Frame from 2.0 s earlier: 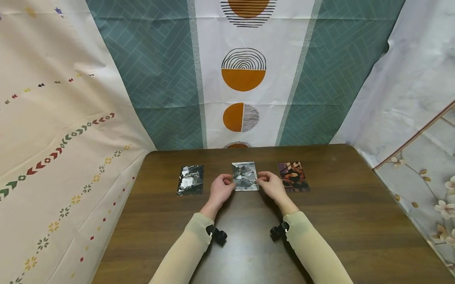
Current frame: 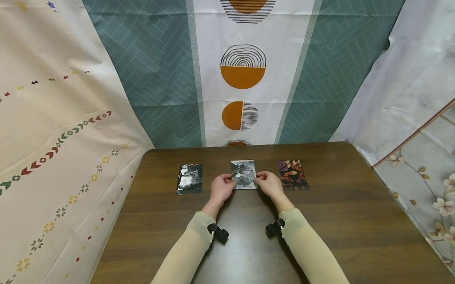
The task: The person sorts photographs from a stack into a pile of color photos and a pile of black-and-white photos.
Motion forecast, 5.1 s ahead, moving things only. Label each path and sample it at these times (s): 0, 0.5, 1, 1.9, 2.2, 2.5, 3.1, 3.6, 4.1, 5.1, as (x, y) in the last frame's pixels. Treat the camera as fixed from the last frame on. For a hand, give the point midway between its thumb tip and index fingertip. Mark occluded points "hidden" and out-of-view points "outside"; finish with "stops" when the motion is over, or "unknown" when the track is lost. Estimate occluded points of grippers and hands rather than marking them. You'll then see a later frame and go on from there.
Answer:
black-and-white scene photo: (244, 174) (244, 174) (245, 173) (245, 173) (244, 173) (244, 173) (244, 171) (234, 170) (218, 171) (196, 174)
left hand: (232, 180) (232, 180) (232, 179) (233, 179) (233, 180) (233, 179) (233, 178) (222, 178) (207, 181) (184, 185)
right hand: (254, 177) (254, 176) (254, 177) (253, 177) (253, 177) (253, 177) (253, 175) (243, 174) (226, 177) (204, 182)

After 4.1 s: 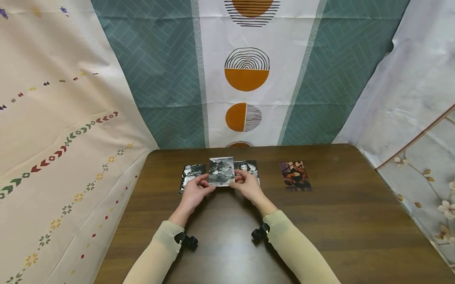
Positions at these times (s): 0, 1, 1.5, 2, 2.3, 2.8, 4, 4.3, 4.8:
black-and-white scene photo: (221, 171) (200, 175) (193, 176) stops
left hand: (210, 181) (188, 185) (181, 186) (181, 187) (180, 188) (181, 189) (180, 188) (181, 185) (188, 179)
right hand: (229, 177) (207, 182) (200, 184) (199, 185) (199, 185) (200, 186) (201, 185) (203, 184) (217, 177)

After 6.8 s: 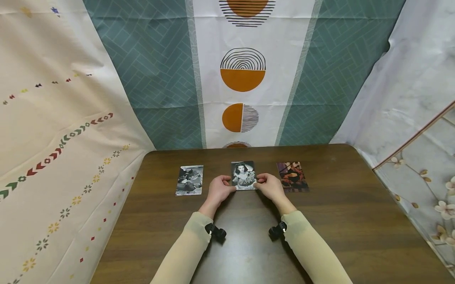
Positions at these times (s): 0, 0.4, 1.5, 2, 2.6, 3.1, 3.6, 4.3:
black-and-white portrait photo of a woman: (244, 175) (244, 175) (244, 175) (244, 173) (243, 172) (239, 172) (233, 171) (217, 172)
left hand: (231, 184) (232, 185) (232, 185) (232, 184) (232, 183) (227, 183) (221, 182) (205, 184)
right hand: (254, 181) (254, 182) (253, 181) (252, 181) (251, 180) (248, 180) (241, 180) (224, 181)

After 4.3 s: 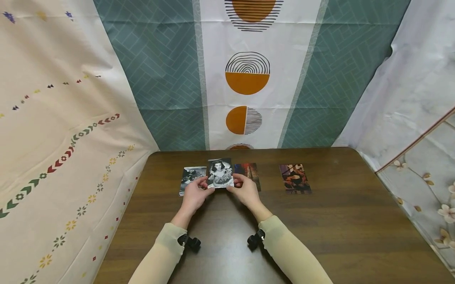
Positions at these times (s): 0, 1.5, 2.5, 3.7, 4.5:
black-and-white portrait photo of a woman: (220, 173) (193, 180) stops
left hand: (209, 184) (180, 191) (180, 192) (181, 187) (218, 183)
right hand: (227, 182) (199, 188) (200, 190) (203, 189) (234, 179)

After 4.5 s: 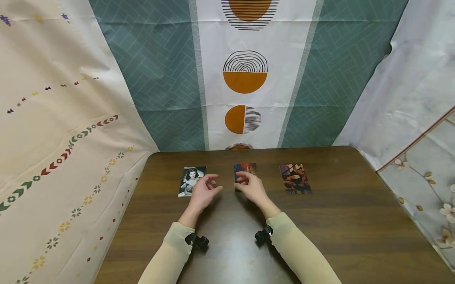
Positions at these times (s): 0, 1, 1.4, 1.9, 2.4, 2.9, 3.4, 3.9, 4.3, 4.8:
left hand: (217, 183) (235, 185) (235, 185) (235, 185) (235, 186) (235, 186) (234, 185) (234, 184) (234, 182) (235, 176)
right hand: (233, 179) (257, 181) (256, 182) (255, 182) (255, 181) (254, 181) (254, 181) (254, 180) (255, 179) (258, 174)

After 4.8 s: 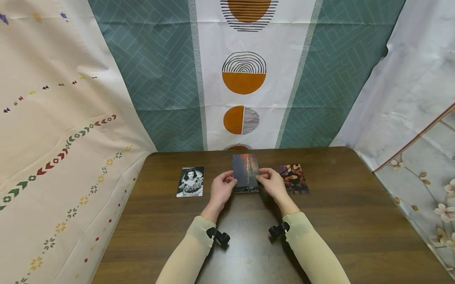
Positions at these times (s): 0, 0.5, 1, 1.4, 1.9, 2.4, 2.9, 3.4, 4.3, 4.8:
color sunset photo: (246, 170) (256, 172) (267, 175) (277, 175) (288, 176) (293, 177) stops
left hand: (233, 176) (244, 180) (256, 183) (266, 184) (278, 185) (284, 185) (284, 187) (283, 186) (281, 187) (262, 181)
right hand: (256, 174) (267, 176) (278, 177) (288, 177) (299, 178) (304, 180) (304, 181) (303, 182) (303, 181) (293, 174)

